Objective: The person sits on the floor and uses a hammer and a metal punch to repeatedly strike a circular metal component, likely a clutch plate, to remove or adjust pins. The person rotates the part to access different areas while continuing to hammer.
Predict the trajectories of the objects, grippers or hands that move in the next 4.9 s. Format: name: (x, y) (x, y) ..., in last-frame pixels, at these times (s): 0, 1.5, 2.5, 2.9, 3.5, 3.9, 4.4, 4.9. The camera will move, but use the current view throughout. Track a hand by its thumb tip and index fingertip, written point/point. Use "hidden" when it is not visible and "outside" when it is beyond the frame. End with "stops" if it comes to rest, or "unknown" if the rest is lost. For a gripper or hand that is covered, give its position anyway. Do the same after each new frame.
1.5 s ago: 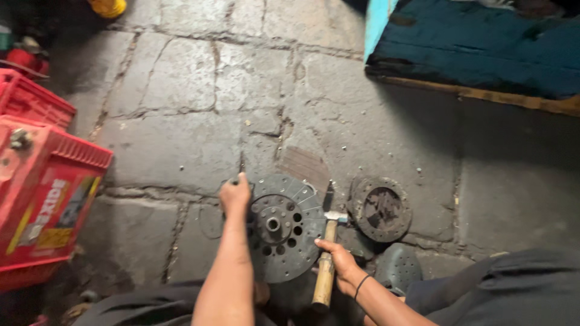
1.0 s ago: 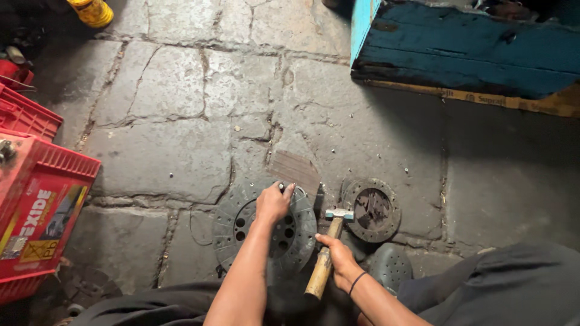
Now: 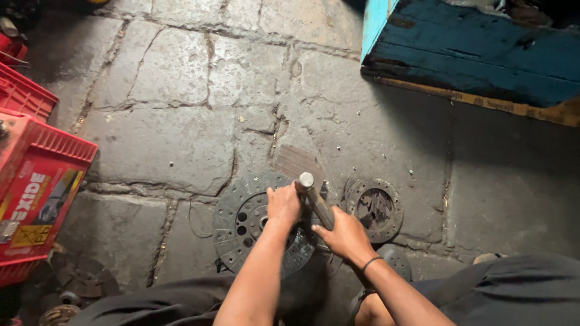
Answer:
wooden-handled hammer: (323, 211) (326, 209) (346, 160) (322, 210) (452, 179) (340, 177) (325, 218) (495, 140)
right hand: (312, 226)/(330, 215) (319, 212)/(334, 220) (346, 169)/(349, 178) (322, 210)/(330, 215) (381, 204)/(369, 174) (334, 175)/(342, 188) (318, 214)/(328, 225) (426, 193)/(394, 153)

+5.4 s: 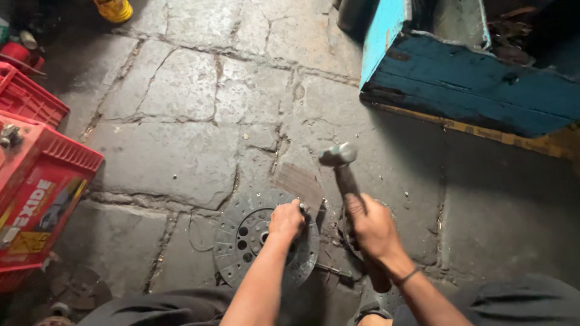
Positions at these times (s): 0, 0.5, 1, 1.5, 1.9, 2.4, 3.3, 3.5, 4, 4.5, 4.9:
wooden-handled hammer: (353, 204) (335, 244) (332, 256) (324, 266) (324, 266) (330, 262) (345, 211) (325, 229) (376, 183) (332, 212) (448, 214)
metal punch: (302, 207) (296, 199) (205, 223) (222, 190) (229, 188) (288, 201) (300, 210) stops
large grey clutch plate: (266, 241) (266, 241) (273, 251) (272, 238) (274, 236) (274, 238) stops
left hand: (299, 209)/(296, 207) (302, 197)/(294, 207) (216, 210)/(214, 227) (233, 183)/(233, 198) (241, 183)/(241, 196) (301, 202)/(290, 207) (297, 213)/(294, 209) (296, 214)/(295, 208) (304, 209)/(297, 207) (296, 217)/(295, 210) (302, 214)/(296, 206)
right hand: (349, 203)/(352, 220) (319, 251)/(330, 250) (321, 244)/(321, 249) (316, 251)/(315, 260) (316, 252)/(317, 261) (323, 247)/(324, 256) (331, 228)/(338, 225) (318, 241)/(330, 226) (348, 219)/(363, 205) (329, 237)/(340, 229) (366, 206)/(376, 200)

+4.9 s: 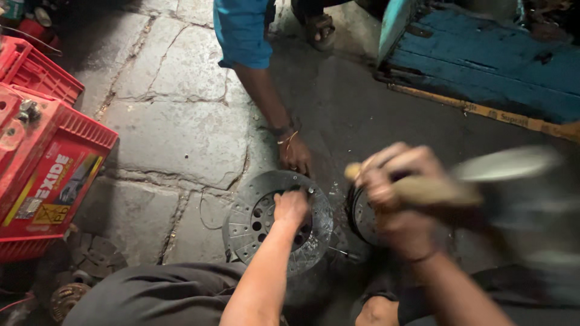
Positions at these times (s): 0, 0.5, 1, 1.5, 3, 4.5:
wooden-handled hammer: (458, 197) (382, 150) (340, 202) (402, 232) (341, 207) (354, 177)
left hand: (309, 199)/(304, 192) (306, 197)/(302, 192) (305, 197)/(303, 191) (309, 166)/(305, 158) (314, 199)/(313, 190) (316, 200)/(316, 194)
right hand: (367, 188)/(379, 183) (360, 182)/(375, 180) (338, 219)/(348, 211) (385, 202)/(398, 178) (338, 228)/(347, 214) (355, 212)/(363, 190)

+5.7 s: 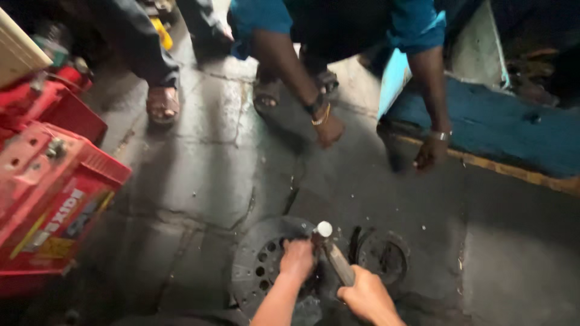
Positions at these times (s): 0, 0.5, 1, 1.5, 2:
wooden-handled hammer: (339, 263) (392, 239) (386, 204) (350, 230) (341, 260)
metal punch: (315, 243) (323, 238) (321, 237) (314, 240) (317, 230)
right hand: (340, 279)/(345, 264) (353, 252)/(363, 246) (354, 238)/(365, 231) (344, 259)/(350, 244) (329, 276)/(338, 264)

